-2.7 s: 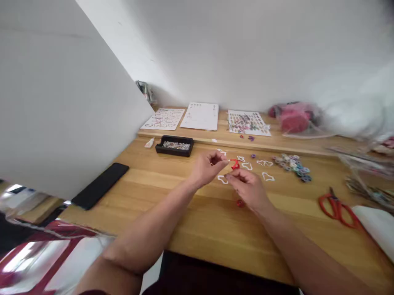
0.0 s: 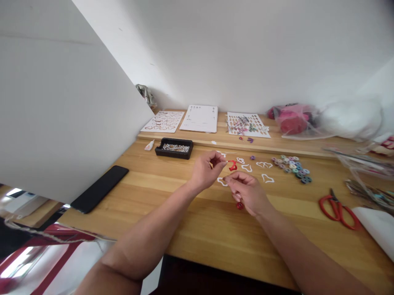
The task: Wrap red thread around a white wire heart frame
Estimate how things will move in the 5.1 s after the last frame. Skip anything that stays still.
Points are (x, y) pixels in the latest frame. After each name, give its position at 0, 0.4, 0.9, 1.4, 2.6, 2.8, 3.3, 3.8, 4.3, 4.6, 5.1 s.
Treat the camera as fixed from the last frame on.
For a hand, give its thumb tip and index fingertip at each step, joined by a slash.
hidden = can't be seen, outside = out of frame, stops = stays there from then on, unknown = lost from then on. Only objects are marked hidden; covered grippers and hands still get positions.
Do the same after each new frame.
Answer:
wire heart frame partly wrapped in red thread: (233, 165) (229, 173) (240, 175) (229, 160) (208, 199) (211, 218) (227, 217) (221, 212) (218, 206) (222, 228) (222, 209)
left hand: (226, 162)/(224, 163) (224, 169)/(225, 175) (235, 171)/(230, 172) (220, 161)/(223, 164) (197, 198)/(198, 200) (201, 213)/(205, 217) (217, 220)/(210, 219) (212, 208)/(207, 209) (208, 204)/(206, 206) (210, 220)/(216, 227) (210, 209)/(208, 210)
right hand: (226, 178)/(228, 183) (235, 172)/(236, 178) (233, 177)/(235, 176) (229, 176)/(231, 181) (215, 223)/(218, 226) (225, 224)/(221, 225) (220, 227)/(226, 225) (218, 232)/(219, 232) (223, 234)/(221, 238) (226, 214)/(223, 216) (217, 228)/(224, 227)

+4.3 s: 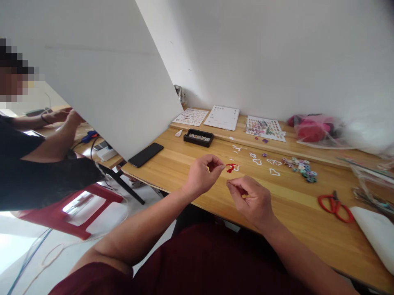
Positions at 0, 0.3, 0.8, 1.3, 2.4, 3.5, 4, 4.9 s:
wire heart frame partly wrapped in red thread: (230, 168) (231, 181) (233, 169) (237, 184) (238, 183) (236, 184) (229, 166) (234, 175)
left hand: (224, 166)/(222, 168) (224, 176)/(227, 180) (225, 167)/(224, 169) (229, 180)/(231, 183) (233, 182)/(230, 180) (232, 183)/(228, 182) (226, 171)/(223, 170) (228, 177)/(226, 176)
right hand: (231, 186)/(229, 188) (235, 170)/(233, 173) (228, 179)/(232, 183) (234, 170)/(236, 174) (231, 170)/(234, 173) (231, 168)/(233, 171) (226, 181)/(230, 186) (230, 179)/(234, 182)

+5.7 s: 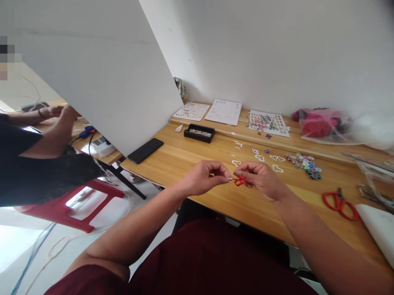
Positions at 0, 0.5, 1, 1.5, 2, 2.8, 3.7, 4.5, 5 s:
wire heart frame partly wrapped in red thread: (239, 180) (232, 160) (224, 157) (204, 146) (199, 143) (216, 147) (254, 143) (248, 146) (251, 149)
small red thread spool: (249, 182) (249, 182) (249, 182) (249, 182) (250, 181) (291, 187) stops
left hand: (231, 180)/(230, 179) (233, 175)/(227, 167) (225, 162)/(218, 165) (202, 152)/(197, 154) (198, 150)/(192, 152) (216, 152)/(209, 156) (250, 147)/(248, 150) (246, 149)/(242, 152) (249, 152)/(245, 155)
right hand: (234, 173)/(236, 176) (231, 179)/(235, 183) (228, 185)/(232, 192) (255, 178)/(252, 175) (250, 183)/(245, 180) (288, 186)/(292, 183) (258, 150)/(263, 145) (255, 152)/(262, 145) (250, 155)/(256, 148)

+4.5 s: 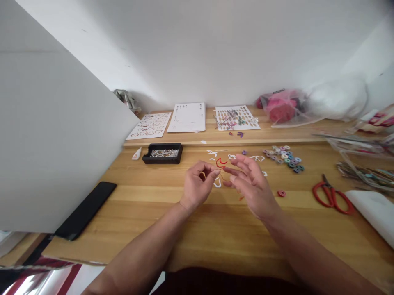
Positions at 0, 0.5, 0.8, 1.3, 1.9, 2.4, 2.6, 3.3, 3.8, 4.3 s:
wire heart frame partly wrapped in red thread: (221, 164) (225, 168) (227, 170) (231, 172) stops
left hand: (219, 170)/(216, 173) (224, 173)/(221, 177) (225, 174)/(222, 178) (227, 177)/(224, 176) (225, 179)/(224, 174) (228, 182)/(225, 175) (227, 182)/(225, 174) (228, 181)/(223, 182) stops
right hand: (230, 175)/(236, 159) (225, 178)/(231, 164) (226, 176)/(226, 172) (227, 173)/(230, 177) (228, 173)/(229, 177) (227, 173)/(231, 180) (228, 174)/(232, 181) (227, 174)/(228, 179) (227, 175)/(231, 180) (227, 175)/(232, 180)

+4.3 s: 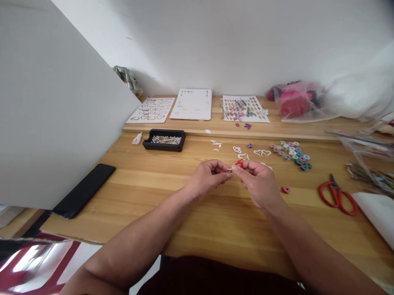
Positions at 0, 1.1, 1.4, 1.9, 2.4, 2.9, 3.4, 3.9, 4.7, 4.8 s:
left hand: (236, 174)/(228, 173) (233, 170)/(227, 170) (235, 171)/(229, 169) (233, 167)/(227, 167) (231, 166)/(227, 167) (233, 168)/(227, 166) (223, 159)/(227, 166) (232, 171)/(228, 168) (233, 169)/(227, 170) (233, 167)/(227, 170)

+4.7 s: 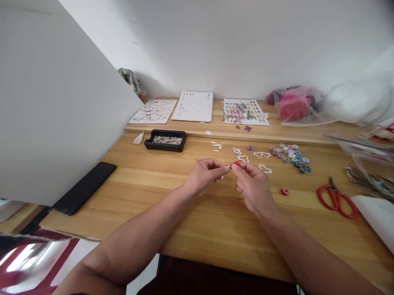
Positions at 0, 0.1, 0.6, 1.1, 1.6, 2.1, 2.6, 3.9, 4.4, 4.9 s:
wire heart frame partly wrapped in red thread: (236, 164) (236, 164) (232, 162) (228, 163) (227, 162) (225, 168) (238, 187) (238, 185) (232, 161) (229, 162)
left hand: (233, 169)/(227, 170) (233, 167)/(226, 170) (228, 164)/(222, 168) (223, 162)/(219, 164) (220, 161)/(219, 164) (217, 166)/(218, 168) (232, 182)/(228, 179) (229, 176)/(229, 179) (222, 159)/(220, 161) (215, 159)/(218, 163)
right hand: (232, 164)/(235, 170) (232, 164)/(234, 169) (232, 164)/(237, 166) (228, 170)/(229, 168) (227, 171)/(227, 167) (231, 171)/(230, 172) (234, 166)/(234, 168) (238, 164)/(238, 165) (221, 177)/(226, 182) (221, 179)/(221, 183)

